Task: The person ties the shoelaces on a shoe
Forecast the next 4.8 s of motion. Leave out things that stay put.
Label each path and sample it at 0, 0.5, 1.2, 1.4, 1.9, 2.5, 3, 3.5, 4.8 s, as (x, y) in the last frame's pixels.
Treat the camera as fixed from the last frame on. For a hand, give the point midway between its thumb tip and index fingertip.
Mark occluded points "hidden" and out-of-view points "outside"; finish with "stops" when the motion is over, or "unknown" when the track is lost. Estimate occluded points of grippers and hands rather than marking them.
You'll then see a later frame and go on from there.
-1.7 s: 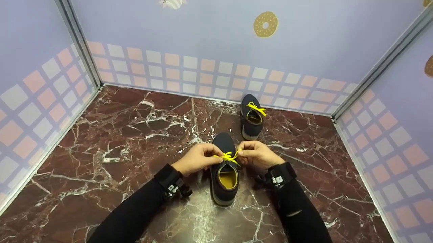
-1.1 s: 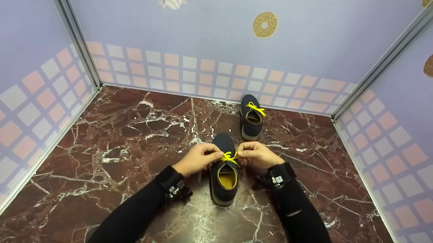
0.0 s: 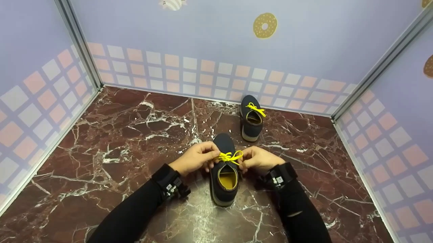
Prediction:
dark sneaker with yellow laces: (225, 170) (225, 170) (224, 170) (224, 170) (225, 170) (224, 170) (224, 170) (224, 153) hidden
left hand: (218, 152) (216, 150) (217, 154) (217, 154) (216, 153) (211, 163) (215, 177) (213, 155) unknown
right hand: (239, 164) (237, 160) (240, 157) (240, 157) (240, 157) (241, 166) (236, 174) (234, 153) unknown

